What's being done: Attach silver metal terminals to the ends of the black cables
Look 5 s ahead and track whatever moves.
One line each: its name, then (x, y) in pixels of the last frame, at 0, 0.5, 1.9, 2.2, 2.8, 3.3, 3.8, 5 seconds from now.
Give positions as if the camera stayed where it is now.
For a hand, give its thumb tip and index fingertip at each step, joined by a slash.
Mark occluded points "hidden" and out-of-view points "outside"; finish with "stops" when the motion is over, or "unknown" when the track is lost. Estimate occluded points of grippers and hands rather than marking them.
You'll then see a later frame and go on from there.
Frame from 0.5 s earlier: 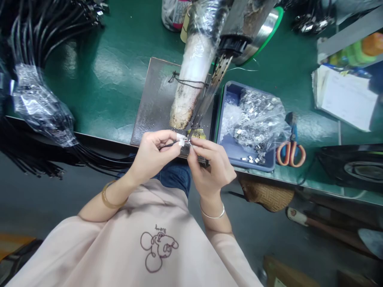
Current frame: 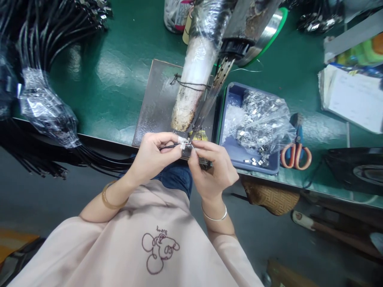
single black cable: (170, 146) (169, 146) (169, 147) (170, 147) (171, 151) (172, 162) (171, 186) (174, 158)
thin solder wire: hidden hidden hidden (208, 125) (208, 125) (211, 142) (226, 98) (204, 131)
small silver metal terminal: (188, 144) (188, 144) (188, 146) (189, 144) (190, 148) (194, 163) (190, 203) (192, 153)
left hand: (186, 148)/(186, 152) (185, 149)/(186, 152) (184, 148)/(184, 154) (184, 148)/(185, 154) (184, 153)/(186, 157) (191, 169)/(187, 173) (183, 203)/(180, 208) (177, 159)/(174, 169)
right hand: (192, 150)/(189, 154) (192, 151)/(191, 154) (193, 152)/(192, 157) (192, 149)/(192, 152) (194, 151)/(194, 154) (208, 161)/(207, 163) (232, 134)/(231, 139) (196, 156)/(196, 152)

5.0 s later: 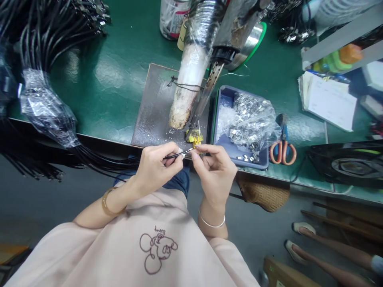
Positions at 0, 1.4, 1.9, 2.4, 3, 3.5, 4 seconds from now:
plastic-wrapped bundle of black cables: (47, 110) (47, 110) (47, 110) (47, 110) (47, 110) (47, 110) (39, 109)
single black cable: (172, 155) (167, 150) (169, 143) (169, 142) (169, 151) (92, 148) hidden
thin solder wire: (199, 129) (202, 134) (201, 124) (199, 125) (201, 128) (210, 124) (211, 120)
small silver metal terminal: (189, 150) (186, 151) (187, 142) (187, 141) (185, 151) hidden hidden
left hand: (175, 156)/(172, 166) (183, 152)/(183, 155) (182, 144)/(182, 148) (181, 143)/(184, 147) (180, 154)/(178, 158) (126, 141)/(127, 134) (70, 107)/(53, 105)
right hand: (192, 153)/(193, 149) (201, 154)/(204, 155) (191, 147)/(192, 153) (189, 147)/(191, 152) (189, 154)/(191, 158) (232, 160)/(233, 158) (254, 183)/(252, 180)

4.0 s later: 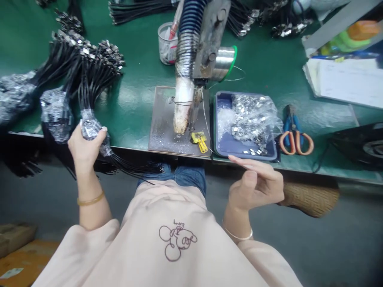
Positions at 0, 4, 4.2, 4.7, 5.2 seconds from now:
plastic-wrapped bundle of black cables: (94, 132) (62, 118) stops
plastic-wrapped bundle of black cables: hidden hidden (38, 167) (94, 140) (98, 132)
right hand: (247, 168)/(245, 165) (90, 209)/(120, 135) (112, 150)/(129, 118) (126, 107)/(131, 108) (142, 105)/(155, 88)

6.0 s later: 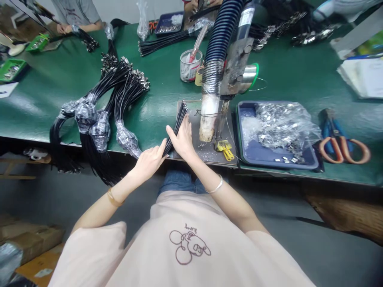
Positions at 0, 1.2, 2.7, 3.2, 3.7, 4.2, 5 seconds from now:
plastic-wrapped bundle of black cables: (128, 140) (135, 136) stops
thin solder wire: hidden (235, 122) (253, 102) (227, 137) (228, 137) (229, 136) (223, 142)
small silver metal terminal: hidden hidden (289, 152) (226, 158) (223, 157) (218, 158) (216, 156)
left hand: (162, 155)/(164, 141) (182, 131)/(178, 123) (218, 159)/(211, 158) (222, 161)/(217, 162) (222, 161)/(217, 164) (216, 160)/(216, 166) (226, 161)/(213, 162)
right hand: (163, 127)/(179, 113) (238, 156)/(232, 153) (286, 148)/(294, 153) (229, 159)/(230, 160) (227, 158)/(225, 159) (222, 160)/(219, 160) (219, 160)/(217, 160)

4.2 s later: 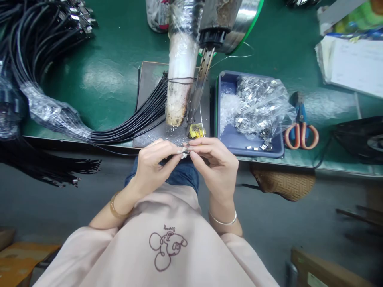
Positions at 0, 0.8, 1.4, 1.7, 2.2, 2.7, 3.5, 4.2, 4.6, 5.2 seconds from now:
single black cable: (168, 157) (166, 152) (167, 149) (168, 147) (171, 142) (170, 140) (168, 141) (168, 142) (168, 141) (168, 147)
thin solder wire: (202, 120) (194, 128) (196, 128) (199, 127) (200, 124) (201, 122) (203, 121) (203, 120) (201, 120) (200, 122)
small silver metal terminal: (186, 150) (184, 148) (188, 146) (188, 144) (188, 139) (187, 137) (186, 138) (186, 138) (186, 137) (187, 141)
left hand: (183, 152)/(183, 160) (194, 156)/(179, 156) (187, 150)/(186, 152) (185, 147)/(186, 149) (185, 144)/(185, 148) (184, 140)/(185, 145) (183, 141)/(187, 144) (185, 143)/(183, 146) (183, 142)/(185, 145) (185, 146)/(183, 150)
right hand: (191, 151)/(187, 153) (187, 152)/(185, 154) (195, 151)/(194, 151) (192, 150)/(192, 154) (192, 146)/(193, 155) stops

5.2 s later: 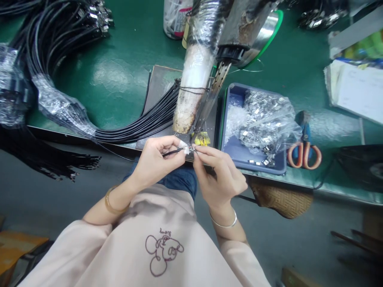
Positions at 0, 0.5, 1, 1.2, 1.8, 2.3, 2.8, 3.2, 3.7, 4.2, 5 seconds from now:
single black cable: (172, 152) (169, 157) (171, 153) (173, 150) (173, 153) (172, 152) (174, 154) (174, 160) (176, 166) (168, 167) (184, 173)
thin solder wire: (206, 132) (202, 141) (207, 131) (208, 130) (209, 128) (209, 127) (208, 127) (208, 129) (210, 137) (230, 150) (235, 94)
small silver metal terminal: (191, 149) (189, 158) (190, 149) (190, 146) (189, 146) (189, 145) (190, 147) (191, 150) (193, 160) (190, 162) (204, 179)
left hand: (189, 154)/(186, 157) (186, 158)/(185, 161) (180, 152)/(189, 157) (182, 149)/(190, 153) (181, 147)/(189, 148) (181, 146)/(188, 148) (181, 148)/(188, 148) (182, 153)/(189, 153) (183, 162)/(194, 163) (188, 163)/(182, 179) (188, 173)/(188, 183)
right hand: (195, 153)/(192, 157) (192, 161)/(192, 166) (193, 153)/(192, 158) (194, 152)/(192, 158) (193, 151)/(191, 160) (194, 149)/(192, 156) (195, 151)/(192, 158) (195, 155)/(191, 161) (199, 163)/(198, 171) (220, 176)/(210, 168) (231, 148)/(234, 154)

